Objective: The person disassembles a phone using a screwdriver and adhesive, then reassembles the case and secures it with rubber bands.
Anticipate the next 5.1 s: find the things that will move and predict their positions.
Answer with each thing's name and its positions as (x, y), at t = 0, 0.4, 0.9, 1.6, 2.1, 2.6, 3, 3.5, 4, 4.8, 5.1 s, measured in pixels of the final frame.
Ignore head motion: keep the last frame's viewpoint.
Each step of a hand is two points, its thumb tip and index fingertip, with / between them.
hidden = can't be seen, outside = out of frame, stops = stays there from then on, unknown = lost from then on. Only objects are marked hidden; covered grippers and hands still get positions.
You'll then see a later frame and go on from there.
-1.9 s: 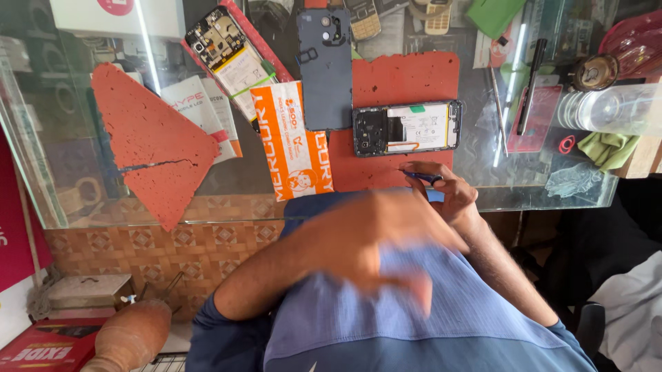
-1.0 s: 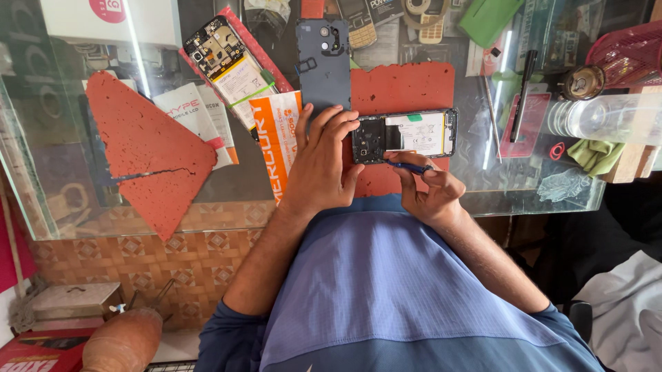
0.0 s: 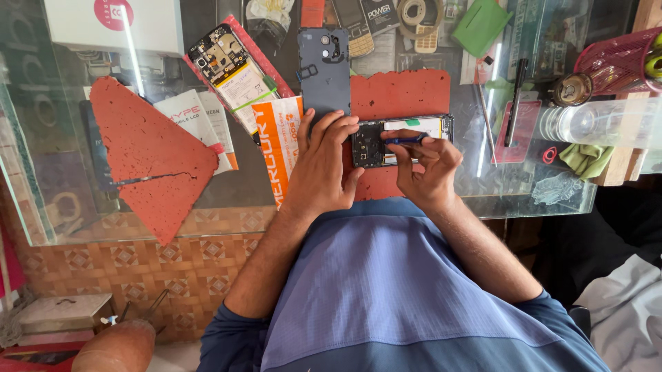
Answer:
blue screwdriver: (404, 141) (388, 151) (399, 145) (407, 121) (404, 122) (388, 130) (385, 124) (379, 123) (368, 131) (386, 139) (384, 140)
right hand: (397, 145)/(421, 143) (391, 153)/(405, 154) (386, 141)/(414, 135) (398, 127)/(426, 125) (392, 127)/(418, 126) (380, 125)/(403, 123) (380, 127)/(404, 121) (375, 127)/(401, 119) (362, 132)/(385, 123) (378, 144)/(400, 137) (377, 145)/(399, 139)

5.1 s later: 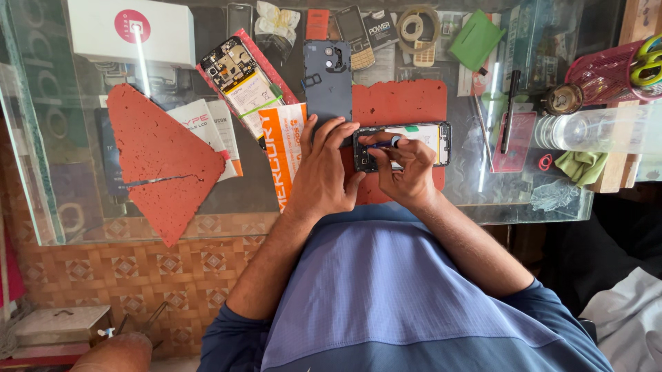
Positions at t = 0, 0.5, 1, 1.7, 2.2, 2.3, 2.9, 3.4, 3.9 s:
blue screwdriver: (383, 144) (376, 147) (374, 154) (377, 158) (374, 165) (370, 169) (409, 161) (442, 155) (409, 175)
right hand: (376, 149)/(397, 143) (370, 147)/(388, 138) (369, 158)/(380, 135) (373, 161)/(386, 141) (370, 170)/(387, 149) (366, 172)/(383, 154) (365, 180)/(356, 170) (427, 162)/(473, 140) (396, 181)/(438, 169)

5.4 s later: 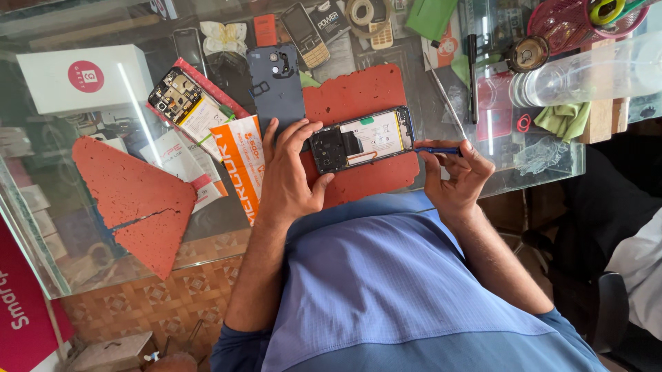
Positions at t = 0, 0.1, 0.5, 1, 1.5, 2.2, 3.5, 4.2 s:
blue screwdriver: (439, 150) (439, 150) (434, 153) (432, 151) (441, 152) (444, 138) (436, 118) (430, 125)
right hand: (427, 155)/(464, 144) (425, 155)/(462, 145) (421, 154)/(456, 148) (424, 152)/(450, 140) (427, 153)/(464, 148) (431, 140)/(468, 133) (425, 122)/(457, 113) (416, 121)/(449, 110)

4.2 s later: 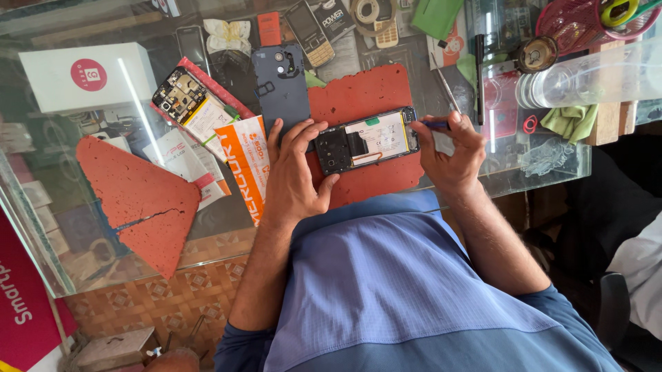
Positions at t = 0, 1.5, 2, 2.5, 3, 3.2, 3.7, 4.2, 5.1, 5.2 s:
blue screwdriver: (434, 125) (442, 106) (423, 110) (430, 105) (437, 99) (432, 100) (421, 106) (420, 103) (459, 77) (458, 72)
orange and white Mercury packet: (245, 163) (245, 163) (245, 163) (254, 172) (226, 196) (226, 212) (213, 213) (254, 200) (296, 210) (296, 210)
left hand: (338, 172)/(316, 128) (335, 176)/(313, 131) (332, 177)/(310, 135) (270, 164)/(214, 150) (201, 187)/(181, 165) (198, 195)/(195, 172) (193, 198)/(192, 178) (243, 177)/(243, 160) (276, 97)/(255, 80) (272, 92)/(258, 81)
right hand: (421, 121)/(455, 110) (430, 112)/(461, 95) (421, 112)/(441, 95) (417, 111)/(447, 92) (423, 105)/(453, 85) (424, 109)/(452, 92) (421, 110)/(441, 97) (417, 109)/(435, 92) (461, 97)/(462, 81) (461, 98)/(460, 82)

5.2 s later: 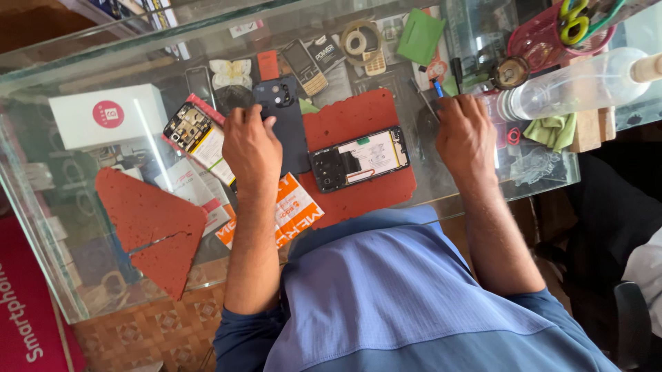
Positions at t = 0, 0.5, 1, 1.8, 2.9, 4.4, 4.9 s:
blue screwdriver: (440, 91) (456, 100) stops
dark blue phone back cover: (287, 124) (287, 124) (287, 124) (301, 104) (351, 136) (322, 117) (319, 103)
small black SIM tray: (276, 117) (323, 119) (374, 121) (374, 106) hidden (374, 112) (374, 112)
left hand: (272, 118)/(259, 109) (284, 109)/(281, 107) (368, 124)/(356, 106) (289, 105)/(282, 107) (314, 139)/(309, 127) (306, 100)/(305, 102) (333, 121)/(302, 85)
right hand: (446, 114)/(443, 99) (416, 131)/(415, 116) (387, 127)/(382, 116) (375, 124)/(379, 99) (381, 117)/(380, 122) unknown

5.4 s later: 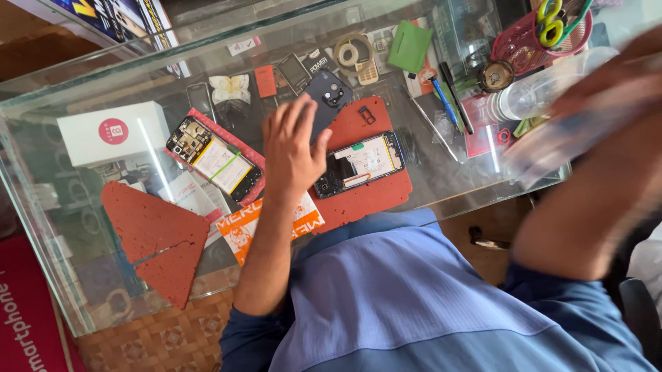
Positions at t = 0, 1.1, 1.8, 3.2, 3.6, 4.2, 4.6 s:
yellow adhesive tube: hidden (350, 217) (342, 209) (347, 174) (347, 175) (345, 180) (348, 183)
left hand: (333, 136)/(318, 104) (322, 211)/(322, 225) (310, 205)/(313, 214) (291, 191)/(297, 199) (294, 192)/(299, 201) stops

